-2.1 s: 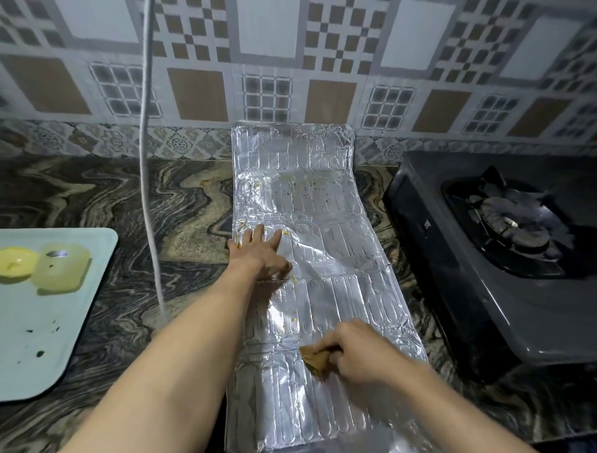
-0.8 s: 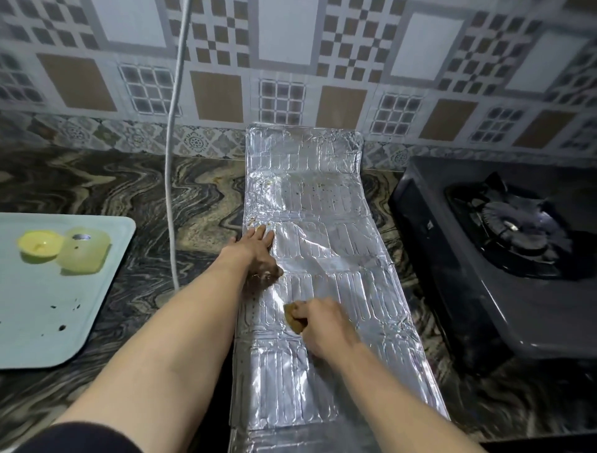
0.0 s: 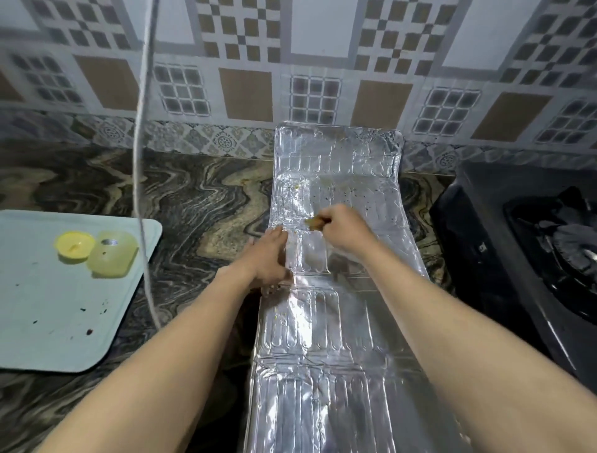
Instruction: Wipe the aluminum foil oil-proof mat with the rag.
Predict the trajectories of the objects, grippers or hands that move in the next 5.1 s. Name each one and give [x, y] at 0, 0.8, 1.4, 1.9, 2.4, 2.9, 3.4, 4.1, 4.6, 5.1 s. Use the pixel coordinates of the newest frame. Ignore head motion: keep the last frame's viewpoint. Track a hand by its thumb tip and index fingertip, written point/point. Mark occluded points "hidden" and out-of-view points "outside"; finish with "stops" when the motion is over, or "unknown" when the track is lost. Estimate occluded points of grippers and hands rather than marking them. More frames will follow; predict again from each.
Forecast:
aluminum foil oil-proof mat: [350, 332] [350, 331] [351, 339] [353, 327] [355, 335] [375, 324] [361, 334] [360, 339] stops
brown rag: [315, 223] [285, 290] [284, 384] [290, 211] [276, 228] [276, 231] [275, 235] [268, 345] [299, 339] [299, 338]
left hand: [290, 272]/[286, 226] [284, 291]/[278, 240] [282, 290]/[278, 241] [259, 226]/[276, 211] [272, 218]/[277, 206] [268, 222]/[273, 207] [270, 219]/[275, 205] [271, 218]/[275, 205] [269, 221]/[276, 203] [312, 264]/[299, 232]
right hand: [327, 229]/[311, 227] [297, 294]/[286, 304] [312, 393]/[291, 395] [296, 216]/[286, 212] [289, 232]/[277, 229] [272, 229]/[272, 227] [291, 242]/[275, 241] [283, 357]/[265, 350] [304, 340]/[285, 331] [331, 358]/[309, 354]

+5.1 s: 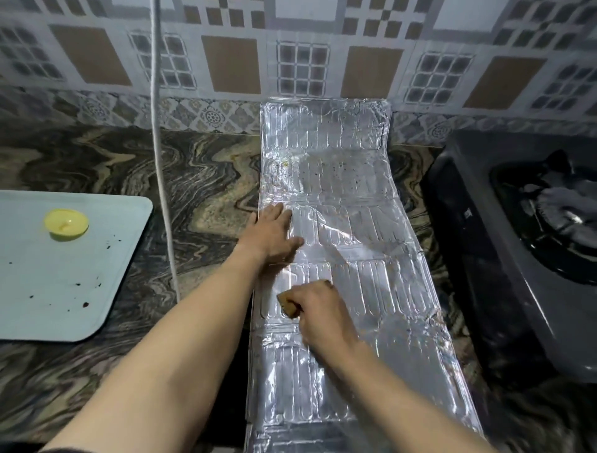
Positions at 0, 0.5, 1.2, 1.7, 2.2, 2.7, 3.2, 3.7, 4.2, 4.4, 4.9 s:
aluminum foil oil-proof mat: [345, 304] [335, 321] [338, 408] [342, 438] [332, 393] [339, 334] [334, 356] [332, 354] [333, 324] [332, 323] [330, 348]
brown rag: [288, 304] [365, 317] [389, 309] [396, 280] [379, 202] [362, 178] [373, 246] [388, 243] [344, 177] [348, 192] [353, 251]
left hand: [302, 236]/[288, 205] [297, 248]/[290, 225] [287, 327]/[280, 288] [321, 309]/[302, 274] [325, 226]/[310, 203] [336, 204]/[326, 182] [336, 206]/[326, 183] [338, 205]/[327, 183] [326, 202]/[322, 179] [320, 211]/[324, 178] [320, 214]/[323, 179]
right hand: [319, 321]/[298, 318] [369, 330]/[356, 317] [405, 319]/[382, 310] [409, 287]/[389, 287] [384, 213]/[376, 214] [374, 182]/[360, 181] [392, 251]/[368, 246] [400, 243]/[376, 246] [355, 180]/[344, 185] [360, 200]/[348, 204] [371, 259]/[348, 257]

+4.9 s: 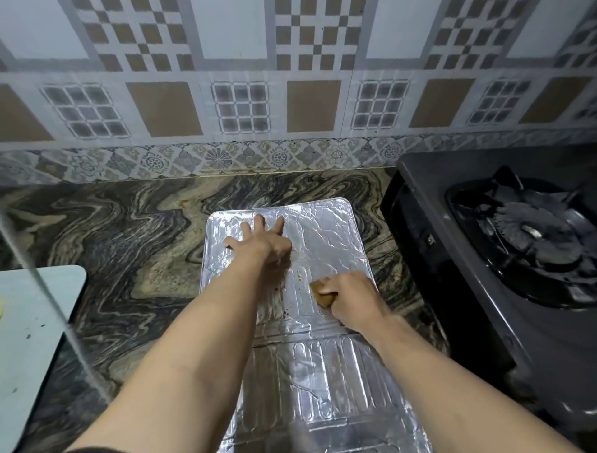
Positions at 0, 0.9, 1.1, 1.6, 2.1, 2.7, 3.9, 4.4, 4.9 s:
aluminum foil oil-proof mat: [312, 411] [305, 385] [309, 377] [302, 417] [309, 418] [307, 377] [310, 429] [301, 367] [299, 401]
brown rag: [322, 293] [292, 200] [285, 215] [296, 290] [311, 337] [264, 214] [281, 321] [239, 216] [241, 282]
left hand: [282, 256]/[282, 216] [276, 234]/[271, 208] [270, 245]/[266, 217] [266, 252]/[268, 219] [265, 248]/[268, 217] [245, 240]/[242, 218] [241, 243]/[242, 218] [223, 242]/[225, 216] [221, 243]/[224, 217]
right hand: [342, 300]/[317, 302] [303, 203]/[288, 203] [294, 218]/[288, 223] [313, 293]/[289, 294] [330, 334]/[300, 331] [273, 216]/[264, 216] [292, 316]/[269, 322] [247, 215]/[239, 218] [255, 284]/[241, 290]

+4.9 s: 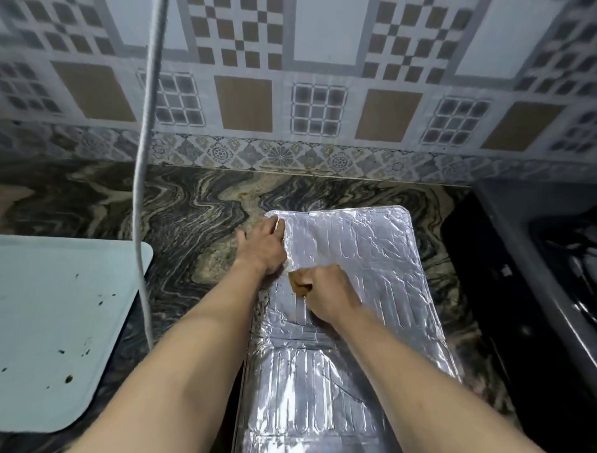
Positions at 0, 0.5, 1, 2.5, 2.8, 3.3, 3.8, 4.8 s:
aluminum foil oil-proof mat: [340, 411] [351, 442] [345, 397] [342, 434] [338, 404] outside outside outside
brown rag: [298, 283] [304, 344] [314, 228] [277, 314] [278, 226] [278, 333] [299, 294] [377, 218]
left hand: [278, 241]/[282, 215] [276, 246]/[282, 215] [279, 225]/[276, 207] [260, 249]/[265, 227] [261, 246]/[264, 224] [260, 250]/[264, 226] [269, 245]/[271, 219] [337, 253]/[328, 222]
right hand: [313, 288]/[298, 291] [332, 351]/[313, 355] [320, 234]/[307, 230] [286, 314]/[264, 314] [287, 233]/[273, 230] [302, 342]/[278, 343] [302, 306]/[289, 299] [392, 225]/[368, 220]

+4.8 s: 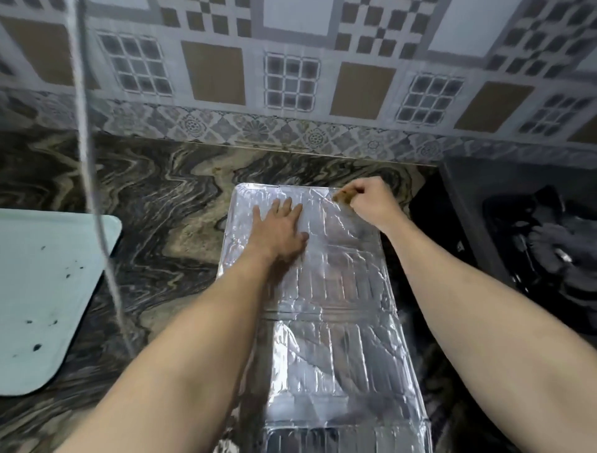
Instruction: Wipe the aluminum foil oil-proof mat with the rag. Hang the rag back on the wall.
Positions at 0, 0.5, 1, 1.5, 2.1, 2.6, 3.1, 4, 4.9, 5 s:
aluminum foil oil-proof mat: [312, 411] [312, 392] [303, 415] [307, 376] [309, 340] [308, 285] [270, 174] stops
brown rag: [344, 196] [340, 252] [342, 366] [376, 262] [379, 242] [371, 214] [361, 184] outside outside outside
left hand: [305, 230]/[298, 199] [317, 235]/[307, 205] [317, 238]/[309, 208] [322, 208]/[311, 182] [253, 210]/[250, 210] [255, 181]/[242, 170] [343, 171]/[339, 178] outside outside outside
right hand: [358, 203]/[335, 197] [348, 255]/[333, 247] [357, 370]/[329, 361] [362, 262]/[372, 249] [373, 227]/[382, 222] [366, 173]/[387, 156] [374, 160]/[371, 162] outside outside outside

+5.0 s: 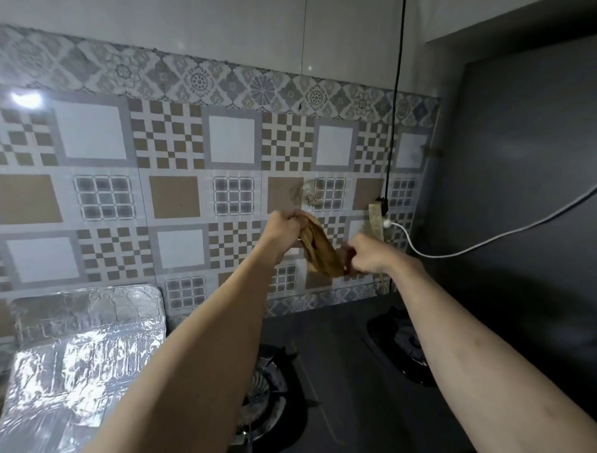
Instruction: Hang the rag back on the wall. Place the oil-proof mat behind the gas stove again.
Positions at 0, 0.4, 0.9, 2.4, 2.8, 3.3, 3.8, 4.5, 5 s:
aluminum foil oil-proof mat: [65, 402] [65, 402] [65, 402] [65, 402] [65, 402] [65, 402] outside outside [62, 449]
brown rag: [321, 247] [311, 251] [340, 243] [309, 233] [310, 228] [310, 228] hidden hidden hidden
left hand: [301, 223]/[311, 223] [316, 214]/[320, 216] [317, 228]/[321, 229] [303, 211]/[307, 215] [295, 249]/[293, 247] [214, 274]/[211, 279] outside outside outside
right hand: [353, 267]/[339, 270] [314, 236]/[320, 245] [352, 215]/[343, 218] [314, 212]/[310, 212] [315, 254]/[315, 258] [240, 282]/[233, 287] [63, 403]/[45, 406] outside [28, 345]/[7, 357]

